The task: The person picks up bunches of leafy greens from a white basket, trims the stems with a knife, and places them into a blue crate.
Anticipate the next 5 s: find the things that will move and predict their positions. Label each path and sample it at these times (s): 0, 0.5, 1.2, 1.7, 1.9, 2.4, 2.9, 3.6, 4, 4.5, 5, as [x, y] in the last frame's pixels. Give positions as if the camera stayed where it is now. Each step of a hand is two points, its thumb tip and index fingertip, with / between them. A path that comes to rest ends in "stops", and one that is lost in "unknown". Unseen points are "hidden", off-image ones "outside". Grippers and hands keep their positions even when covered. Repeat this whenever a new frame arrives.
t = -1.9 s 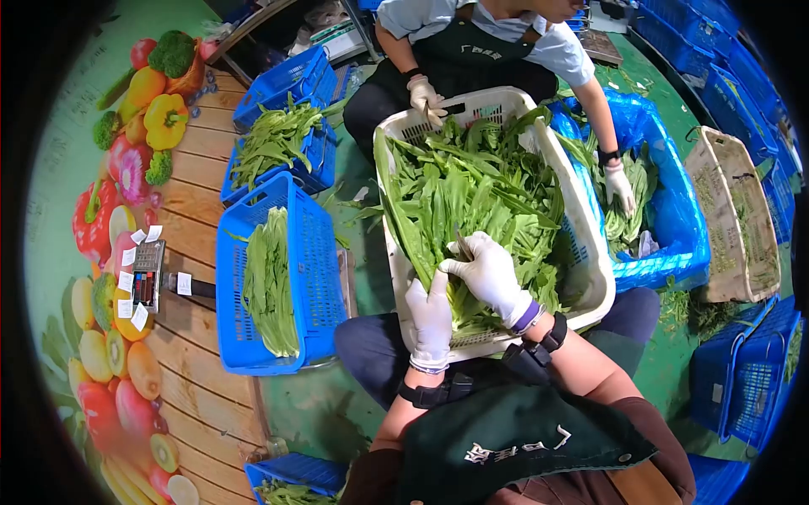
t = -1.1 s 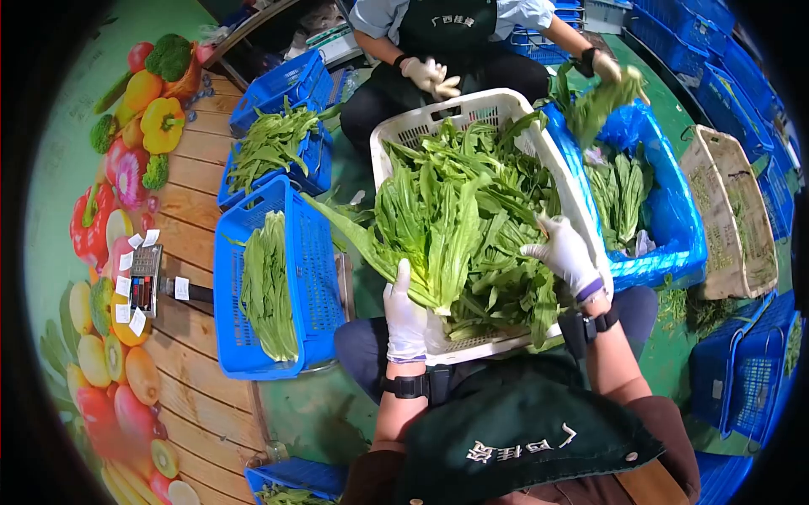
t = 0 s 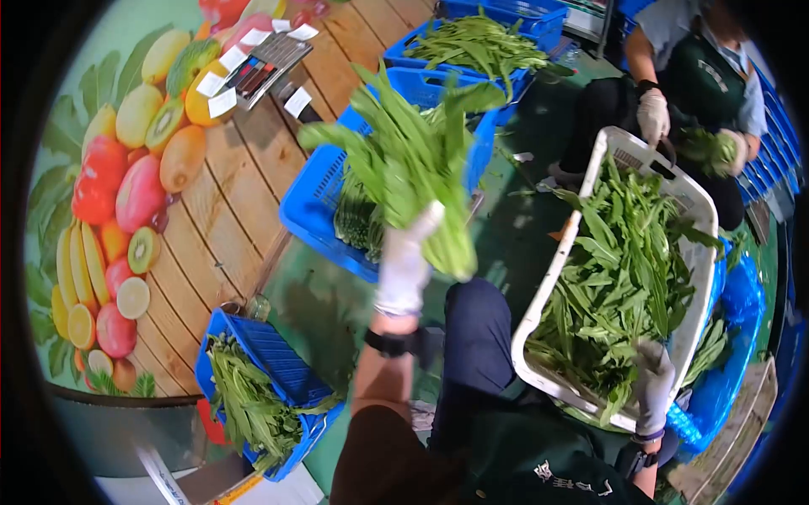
bunch of leafy greens: hidden hidden [593, 368] [647, 395] [646, 358] [664, 366] [662, 373] [686, 328] [650, 305] [642, 272] [629, 287]
small curved knife: hidden hidden hidden hidden hidden [685, 383] [686, 331] [690, 354] [692, 364] [642, 337] [655, 346]
left hand: [435, 207]/[437, 185] [416, 249]/[425, 234] [556, 253]/[558, 245] [631, 313]/[633, 329] [662, 298]/[667, 300] [676, 362]/[697, 301] [675, 372]/[692, 328] [667, 364]/[668, 368] [636, 329]/[637, 322] [633, 327]/[632, 312] [608, 303]/[621, 307]
right hand: [639, 359]/[640, 349] [630, 348]/[632, 347] [631, 375]/[635, 371] [670, 437]/[683, 410] [664, 438]/[693, 398] [685, 393]/[708, 361] [694, 339]/[716, 304] [687, 351]/[706, 346] [678, 360]/[676, 359] [624, 351]/[631, 358] [655, 355]/[657, 357]

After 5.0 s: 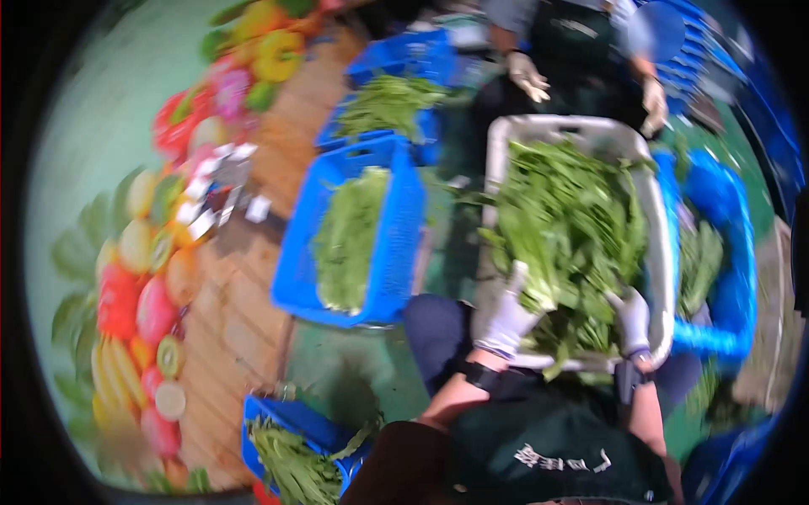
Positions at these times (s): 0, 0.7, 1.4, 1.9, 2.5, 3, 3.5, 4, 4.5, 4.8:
bunch of leafy greens: [531, 246] [537, 238] [548, 236] [537, 236] [547, 228] [534, 232] [529, 243] [545, 238] [543, 232] [517, 233]
small curved knife: [590, 283] [617, 286] [619, 291] [569, 303] [593, 288] [578, 289] [606, 282] [580, 281] [587, 274] [601, 275]
left hand: [514, 267]/[536, 265] [528, 265]/[547, 254] [544, 272]/[557, 267] [551, 284]/[553, 271] [558, 271]/[558, 262] [542, 278]/[560, 268] [540, 260]/[548, 255] [540, 265]/[557, 261] [550, 268]/[558, 261] [531, 256]/[548, 260]
right hand: [609, 291]/[618, 293] [597, 287]/[595, 285] [594, 294]/[593, 302] [559, 308]/[572, 302] [586, 294]/[590, 303] [564, 298]/[576, 291] [588, 286]/[587, 293] [562, 293]/[572, 291] [569, 284]/[581, 274] [579, 290]/[591, 286]

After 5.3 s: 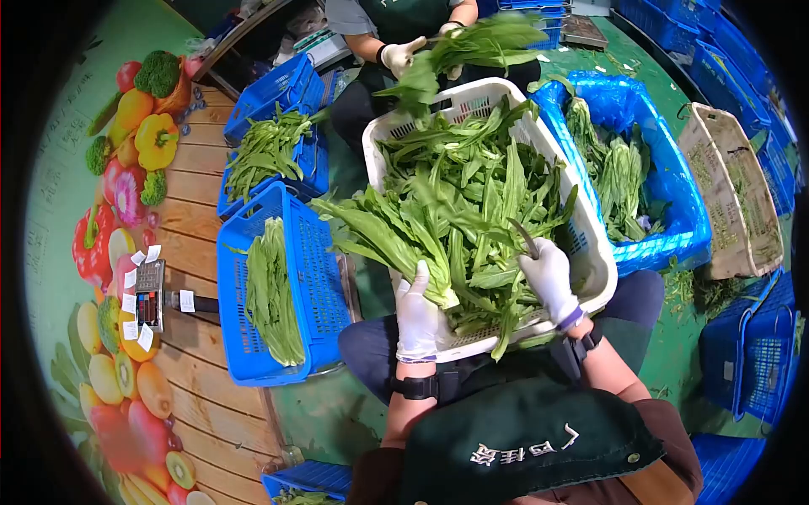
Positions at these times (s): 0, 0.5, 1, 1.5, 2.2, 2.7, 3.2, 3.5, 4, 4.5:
bunch of leafy greens: [398, 242] [439, 251] [435, 240] [430, 253] [453, 247] [453, 257] [445, 252] [433, 244] [424, 241] [418, 255]
small curved knife: [526, 240] [516, 244] [483, 250] [520, 248] [495, 250] [505, 247] [523, 232] [494, 244] [471, 261] [504, 240]
left hand: [421, 265]/[427, 253] [456, 270]/[462, 262] [455, 275]/[464, 268] [430, 271]/[440, 261] [472, 287]/[454, 260] [462, 288]/[464, 285] [451, 281]/[449, 280] [452, 283]/[453, 281] [447, 288]/[449, 285] [433, 284]/[433, 271]
right hand: [514, 260]/[526, 249] [489, 257]/[492, 255] [468, 263]/[478, 234] [489, 262]/[495, 245] [481, 269]/[486, 241] [479, 265]/[499, 228] [492, 248]/[519, 212] [476, 258]/[482, 249] [462, 271]/[466, 249] [480, 264]/[481, 261]

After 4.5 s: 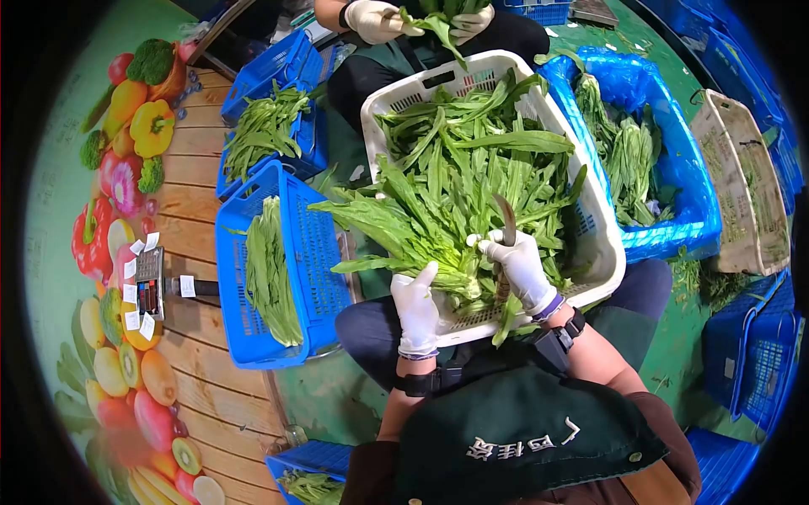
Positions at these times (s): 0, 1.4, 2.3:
bunch of leafy greens: [415, 237] [436, 225] [425, 218]
small curved knife: [507, 222] [483, 236] [474, 237]
left hand: [431, 268]/[432, 254] [460, 267]/[448, 244] [443, 266]/[442, 243]
right hand: [480, 248]/[482, 244] [470, 255]/[476, 256] [462, 257]/[462, 239]

